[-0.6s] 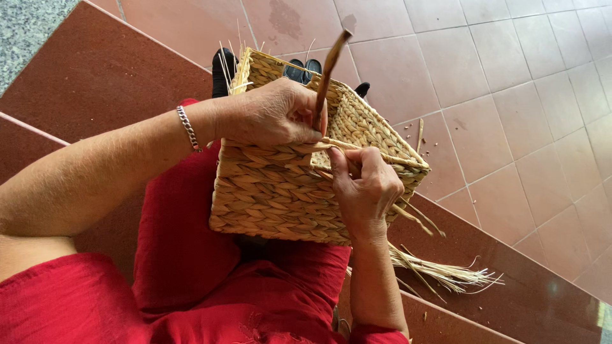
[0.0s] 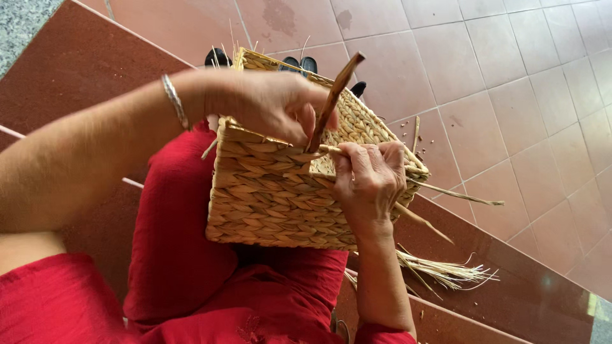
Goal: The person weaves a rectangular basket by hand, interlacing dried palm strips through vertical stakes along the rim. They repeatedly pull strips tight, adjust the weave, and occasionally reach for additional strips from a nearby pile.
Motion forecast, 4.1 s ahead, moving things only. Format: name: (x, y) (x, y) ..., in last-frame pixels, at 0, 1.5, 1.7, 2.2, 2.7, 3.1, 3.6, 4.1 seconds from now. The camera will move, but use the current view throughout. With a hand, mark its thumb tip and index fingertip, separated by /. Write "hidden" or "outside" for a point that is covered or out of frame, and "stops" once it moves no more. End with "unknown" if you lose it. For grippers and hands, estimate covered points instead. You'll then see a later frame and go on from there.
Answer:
long pale palm strip: (349, 155) (360, 159) (286, 91) (257, 55) (236, 36) (231, 38) (227, 57) (271, 106)
stiff dark brown palm strip: (332, 100) (350, 114) (352, 113) (354, 114) (353, 111) (350, 108) (345, 104) (342, 100)
left hand: (307, 141)/(330, 130) (310, 96)/(304, 97) (276, 27)/(266, 31) (300, 96)/(301, 97) (274, 78)/(258, 76) (279, 108)/(287, 117) (282, 122)/(277, 112) (262, 126)/(265, 125)
right hand: (335, 148)/(342, 151) (303, 171)/(306, 141) (305, 168)/(307, 140) (308, 167)/(307, 138) (306, 166)/(306, 139) (305, 165)/(306, 137) (302, 164)/(306, 132) (301, 163)/(305, 130)

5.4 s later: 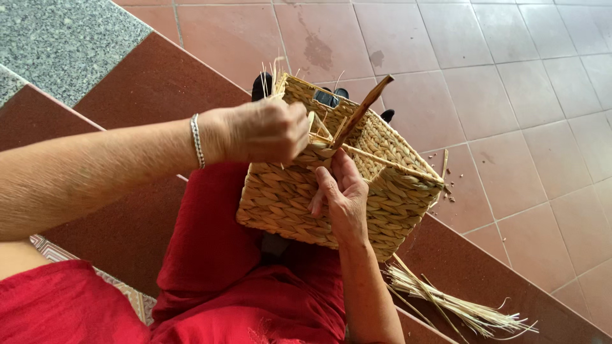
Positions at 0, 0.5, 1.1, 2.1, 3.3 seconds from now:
long pale palm strip: (306, 126) (311, 135) hidden (262, 164) (289, 182)
left hand: (297, 132)/(275, 130) (311, 133)/(293, 144) (379, 111)/(367, 100) (221, 182)/(218, 177) (293, 154)/(308, 125)
right hand: (322, 169)/(330, 143) (321, 170)/(331, 144) (323, 172)/(324, 153) (336, 166)/(339, 145) (327, 145)/(325, 138)

